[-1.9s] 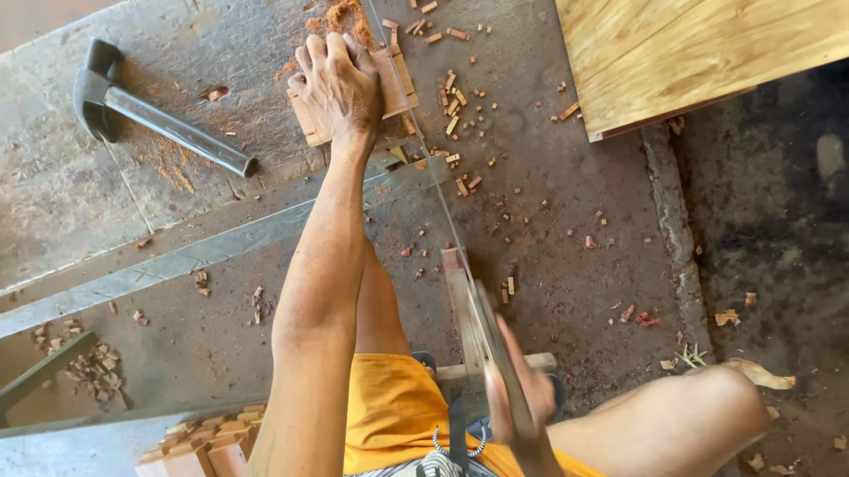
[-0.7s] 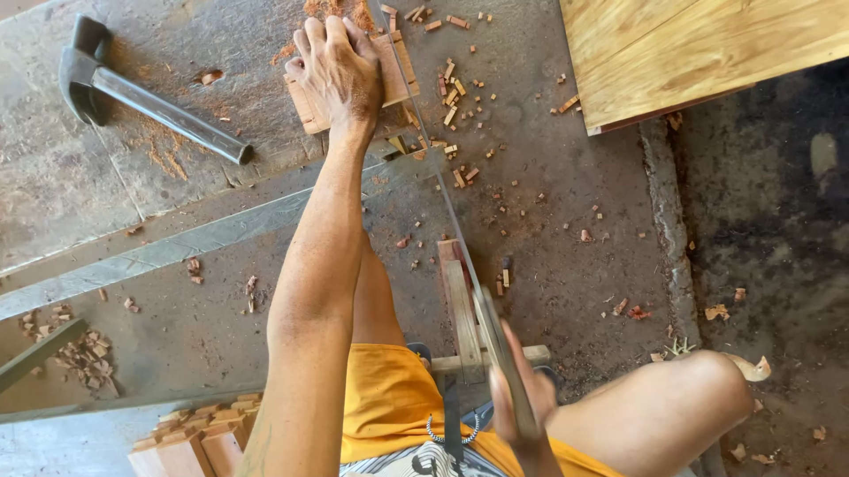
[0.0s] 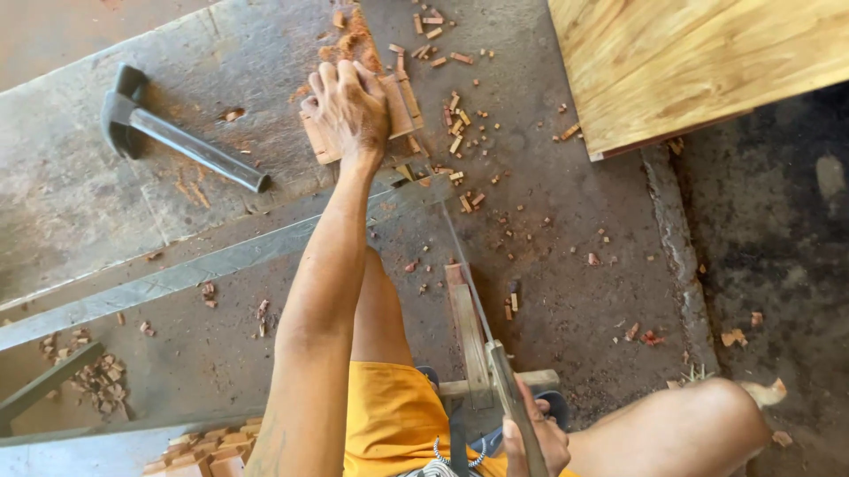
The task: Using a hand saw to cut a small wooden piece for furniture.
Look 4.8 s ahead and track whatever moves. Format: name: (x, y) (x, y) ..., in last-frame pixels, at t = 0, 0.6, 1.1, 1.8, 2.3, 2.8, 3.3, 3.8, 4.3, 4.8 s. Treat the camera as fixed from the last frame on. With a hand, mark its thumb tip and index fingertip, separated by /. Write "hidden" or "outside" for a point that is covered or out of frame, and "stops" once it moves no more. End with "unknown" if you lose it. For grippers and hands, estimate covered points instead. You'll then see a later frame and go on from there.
hand saw with wooden handle: (474, 291) (471, 280) (454, 230) (468, 271) (437, 189) (409, 109) (422, 138) (462, 241) (473, 279) (460, 230)
right hand: (506, 391)/(520, 356) (516, 381)/(526, 351) (502, 356)/(506, 322) (502, 362)/(511, 321) (476, 310)/(485, 268) (446, 229)/(456, 190) (461, 260)/(467, 220) (496, 349)/(509, 309) (511, 394)/(520, 362) (493, 346)/(506, 301)

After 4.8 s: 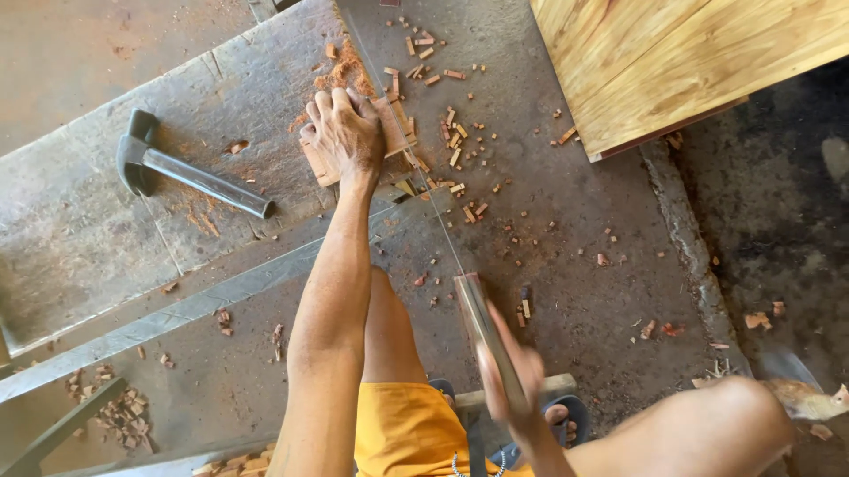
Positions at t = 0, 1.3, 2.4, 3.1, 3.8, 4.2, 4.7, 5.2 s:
hand saw with wooden handle: (450, 244) (468, 275) (420, 174) (450, 229) (412, 102) (408, 92) (397, 82) (395, 87)
left hand: (354, 95)/(351, 108) (358, 92)/(355, 105) (356, 89)/(350, 99) (360, 90)/(357, 104) (369, 98)/(362, 110) (380, 94)/(367, 93) (375, 81)/(361, 90) (377, 81)/(366, 90)
right hand: (488, 354)/(498, 310) (508, 388)/(518, 349) (462, 277)/(468, 237) (492, 342)/(502, 301) (445, 207)/(456, 172) (433, 206)/(454, 164) (427, 215)/(446, 170) (418, 197)/(442, 154)

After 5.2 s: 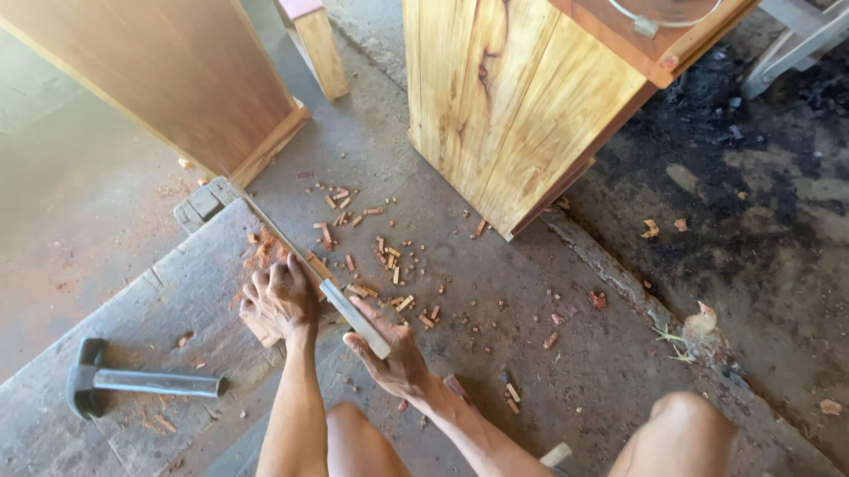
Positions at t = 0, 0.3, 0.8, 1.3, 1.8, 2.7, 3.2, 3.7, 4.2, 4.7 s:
hand saw with wooden handle: (301, 261) (307, 260) (318, 262) (314, 255) (318, 257) (311, 258) (311, 261) (310, 263) (310, 261) (310, 272)
right hand: (349, 337)/(358, 295) (357, 339)/(365, 300) (361, 342)/(368, 303) (360, 336)/(369, 297) (365, 338)/(371, 297) (363, 333)/(368, 296) (364, 335)/(368, 298) (365, 337)/(368, 300) stops

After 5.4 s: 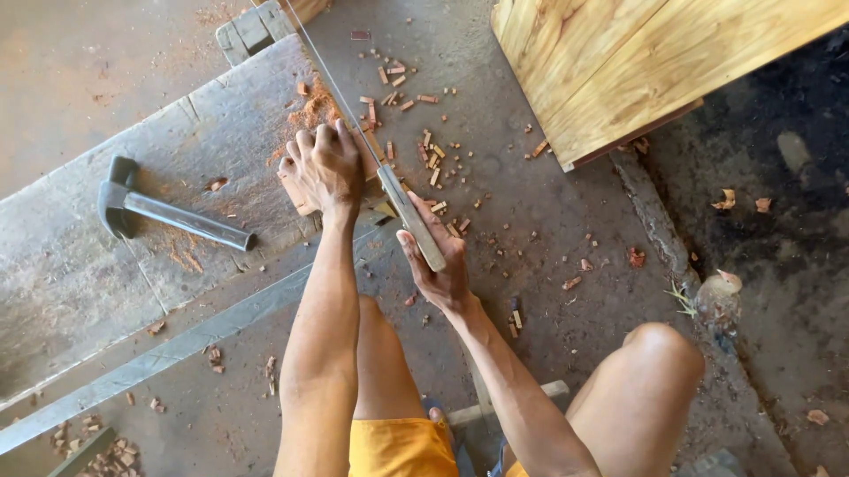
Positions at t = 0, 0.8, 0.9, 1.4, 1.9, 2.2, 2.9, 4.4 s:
hand saw with wooden handle: (367, 146) (368, 138) (394, 199) (360, 132) (411, 201) (374, 136) (346, 94) (333, 116)
left hand: (342, 120)/(335, 134) (343, 124)/(337, 137) (343, 123)/(337, 136) (344, 125)/(337, 137) (347, 124)/(341, 136) (349, 127)/(342, 139) (350, 136)/(343, 146) (346, 134)/(340, 144)
right hand: (404, 231)/(417, 191) (410, 241)/(423, 202) (435, 301)/(449, 259) (398, 227)/(409, 188) (442, 302)/(453, 260) (403, 227)/(414, 188) (359, 165)/(379, 122) (370, 163)/(375, 129)

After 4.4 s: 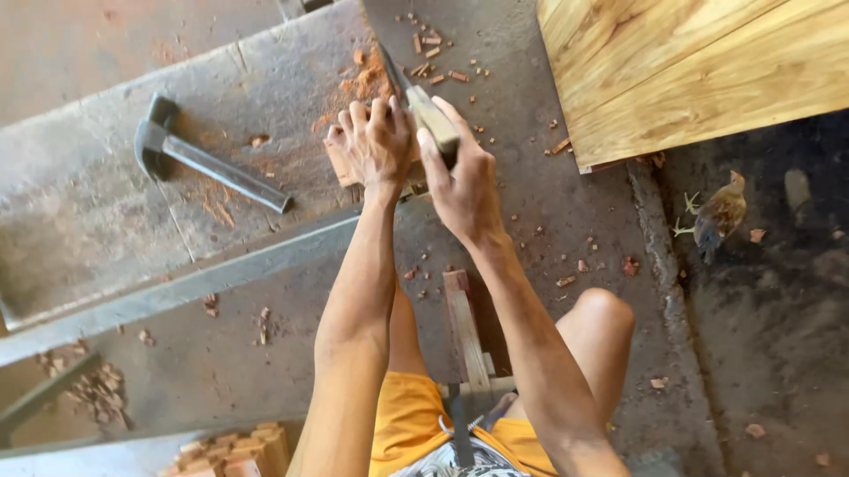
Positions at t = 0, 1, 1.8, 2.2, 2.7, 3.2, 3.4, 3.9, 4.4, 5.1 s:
hand saw with wooden handle: (405, 89) (405, 160) (406, 124) (482, 301) (445, 186) (434, 153) (473, 276) (452, 215) (445, 216) (480, 279)
small notched wooden piece: (375, 150) (375, 147) (373, 149) (380, 146) (379, 139) (373, 136) (376, 136) (372, 130) (372, 137) (374, 128)
left hand: (396, 105)/(386, 114) (392, 111)/(381, 110) (393, 105)/(384, 110) (396, 95)/(386, 103) (395, 92)/(385, 102) (391, 86)/(381, 100) (391, 88)/(381, 99) (390, 90)/(378, 92) (389, 93)/(378, 92) (400, 108)/(384, 91)
right hand: (434, 145)/(445, 109) (464, 217)/(470, 174) (434, 183)/(443, 141) (521, 413)/(536, 375) (475, 291)/(487, 253) (462, 252)/(475, 216) (500, 372)/(510, 337) (479, 308)/(493, 277) (505, 370)/(519, 340) (522, 394)/(533, 350)

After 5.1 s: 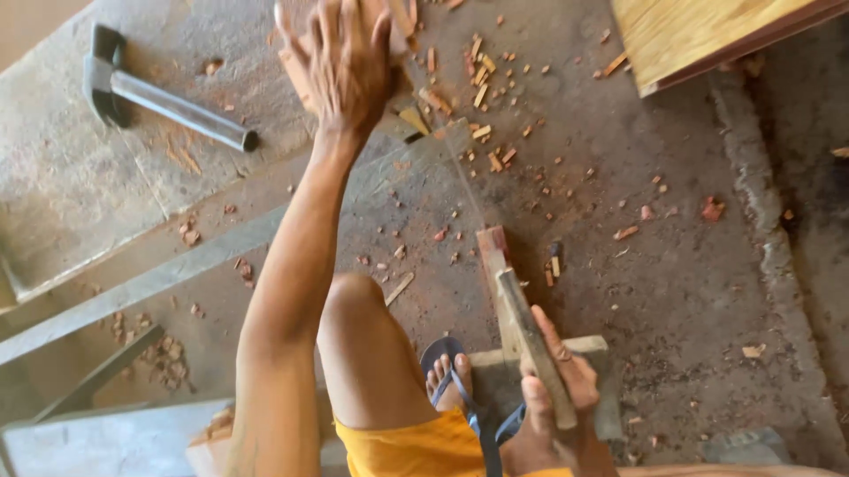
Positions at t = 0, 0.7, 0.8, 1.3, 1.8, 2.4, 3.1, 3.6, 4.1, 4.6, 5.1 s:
hand saw with wooden handle: (486, 232) (504, 289) (494, 266) (496, 279) (476, 244) (475, 239) (497, 281) (476, 241) (435, 133) (396, 52) (426, 119)
left hand: (373, 22)/(352, 2) (364, 30)/(356, 18) (362, 30)/(353, 15) (364, 36)/(359, 22) (356, 31)/(353, 21) (357, 27)/(356, 27) (355, 27)/(355, 32) (353, 23)/(353, 37) (355, 24)/(355, 39) (352, 27)/(351, 35) (356, 32)/(354, 36)
right hand: (536, 369)/(551, 317) (566, 450)/(580, 399) (545, 401)/(560, 354) (554, 415)/(571, 373) (522, 372)/(537, 322) (520, 362)/(536, 329) (551, 421)/(563, 375) (518, 367)/(536, 325) (473, 273)/(490, 233) (434, 192)/(456, 140) (463, 253)/(483, 206)

